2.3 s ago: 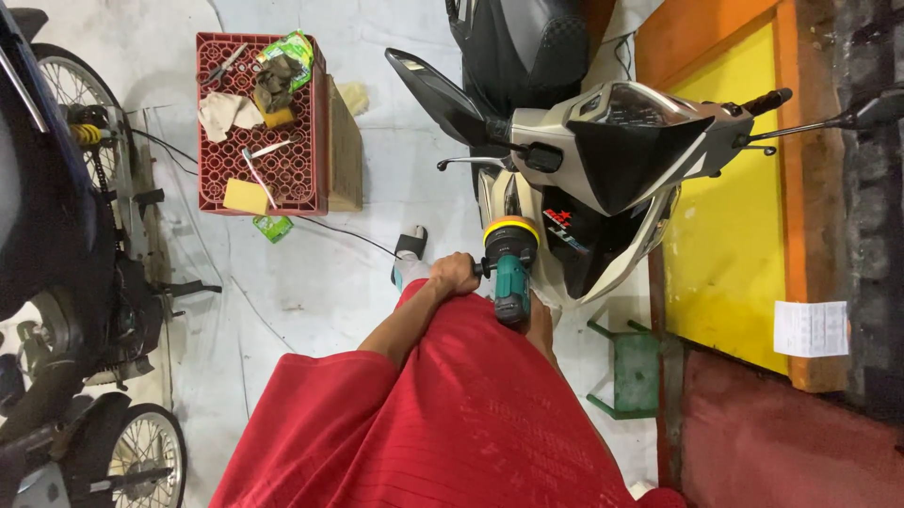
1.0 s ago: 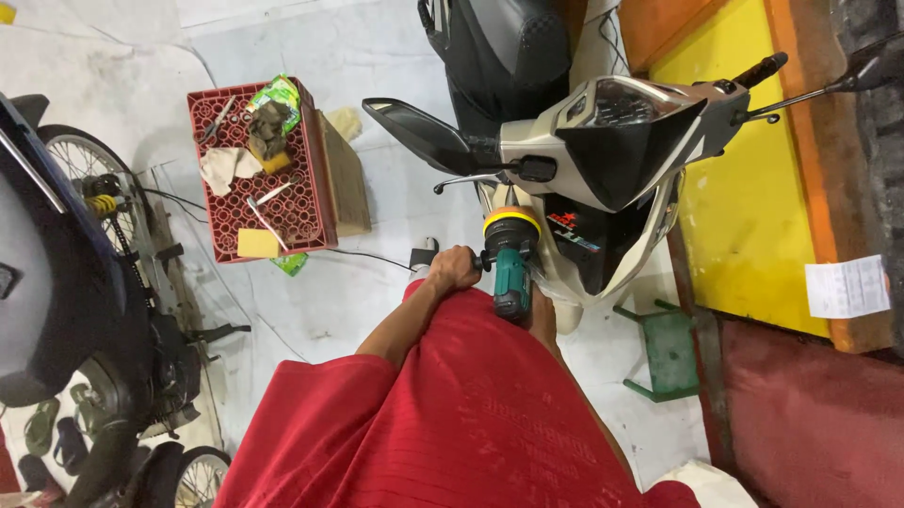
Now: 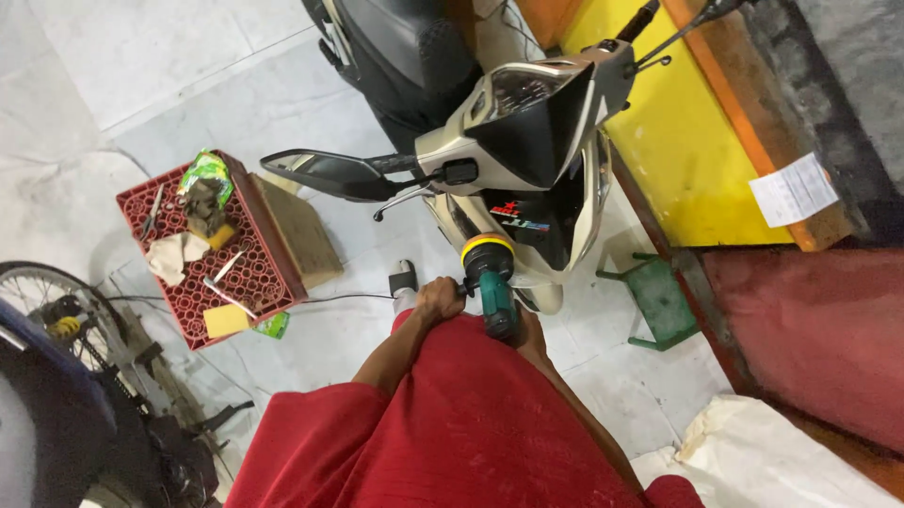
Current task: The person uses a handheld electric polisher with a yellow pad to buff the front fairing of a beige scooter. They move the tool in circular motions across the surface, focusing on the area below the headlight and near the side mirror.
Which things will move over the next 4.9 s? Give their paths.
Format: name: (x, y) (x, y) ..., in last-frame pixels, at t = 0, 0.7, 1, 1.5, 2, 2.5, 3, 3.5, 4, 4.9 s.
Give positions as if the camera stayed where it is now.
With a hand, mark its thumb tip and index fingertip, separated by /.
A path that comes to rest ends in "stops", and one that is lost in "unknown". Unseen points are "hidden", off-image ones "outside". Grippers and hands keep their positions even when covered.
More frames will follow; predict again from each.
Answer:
right hand: (497, 312)/(500, 302) (491, 317)/(502, 306) (491, 318)/(501, 305) (495, 334)/(512, 318) (506, 328)/(514, 319) (504, 323)/(510, 308) (500, 313)/(509, 292) (504, 309)/(516, 285) (507, 312)/(509, 305) (511, 322)/(513, 310)

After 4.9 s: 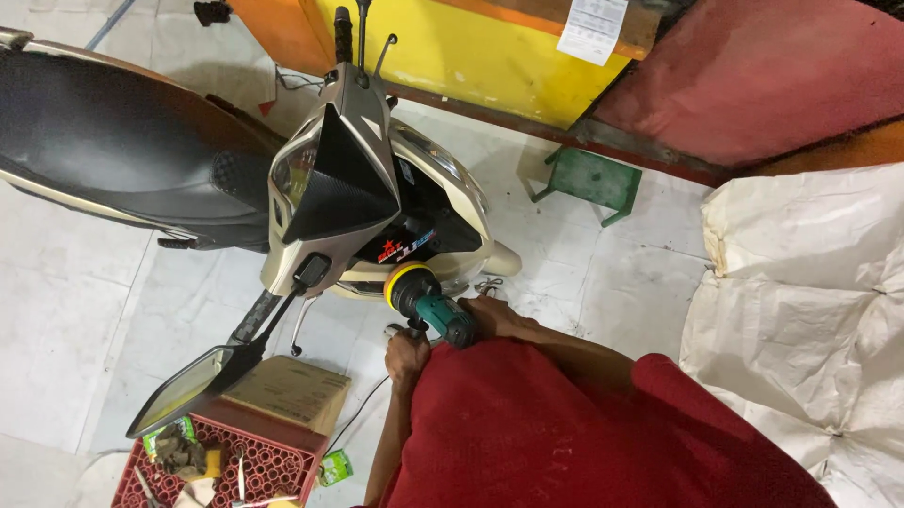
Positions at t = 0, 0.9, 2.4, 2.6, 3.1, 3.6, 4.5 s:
teal electric polisher with yellow pad: (428, 302) (413, 306) (426, 295) (418, 294) (393, 300) (389, 304) (424, 303)
left hand: (423, 328)/(418, 336) (413, 335)/(409, 336) (419, 321)/(410, 330) (414, 320)/(410, 326) (394, 325)/(394, 330) (391, 323)/(387, 331) (426, 329)/(425, 336)
right hand: (463, 327)/(458, 315) (448, 325)/(437, 301) (457, 320)/(457, 307) (452, 313)/(454, 304) (431, 314)/(428, 296) (429, 315)/(428, 299) (456, 319)/(462, 308)

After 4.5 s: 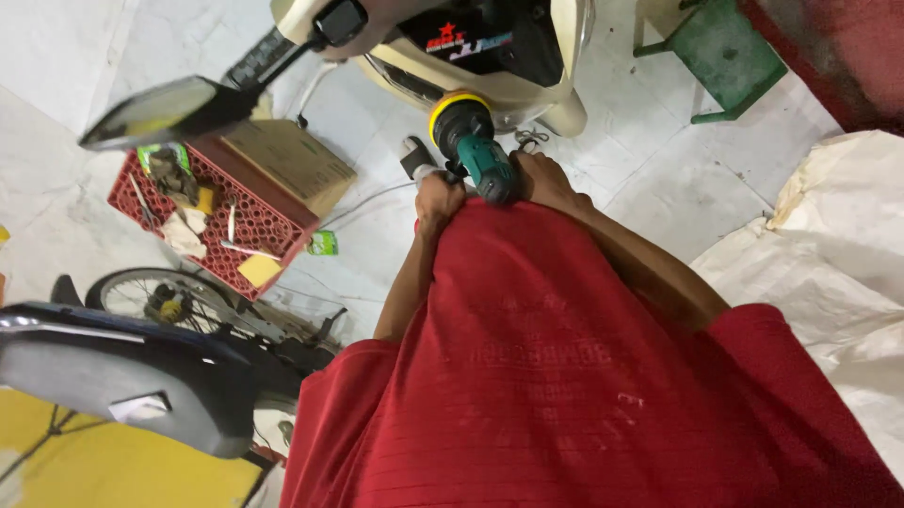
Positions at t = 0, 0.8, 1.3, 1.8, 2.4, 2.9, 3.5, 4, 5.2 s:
teal electric polisher with yellow pad: (473, 145) (523, 175) (576, 221) (569, 212) (577, 221) (577, 226) (561, 231) (568, 201) (567, 190)
left hand: (462, 176)/(456, 181) (437, 158)/(406, 123) (432, 138)/(433, 84) (473, 161)/(471, 147) (431, 41)/(408, 19) (509, 125)/(479, 107) (390, 182)/(389, 184) (474, 170)/(476, 176) (532, 213)/(521, 204)
right hand: (504, 181)/(516, 171) (520, 202)/(540, 217) (566, 239)/(567, 251) (561, 234)/(568, 242) (565, 240)/(571, 248) (563, 240)/(569, 254) (553, 248)/(550, 256) (559, 229)/(557, 225) (573, 238)/(576, 233)

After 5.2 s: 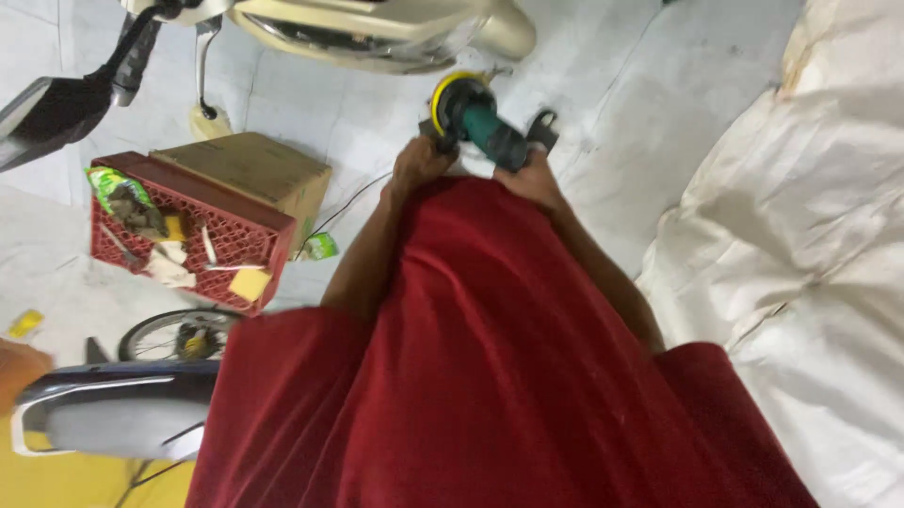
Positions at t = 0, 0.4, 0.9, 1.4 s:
teal electric polisher with yellow pad: (477, 120) (467, 108) (445, 97) (431, 105)
left hand: (451, 156)/(440, 150) (452, 156)/(452, 162) (444, 144)/(435, 160) (433, 153)/(429, 158)
right hand: (493, 170)/(496, 164) (501, 158)/(503, 148) (487, 133)/(488, 120) (463, 149)/(459, 116)

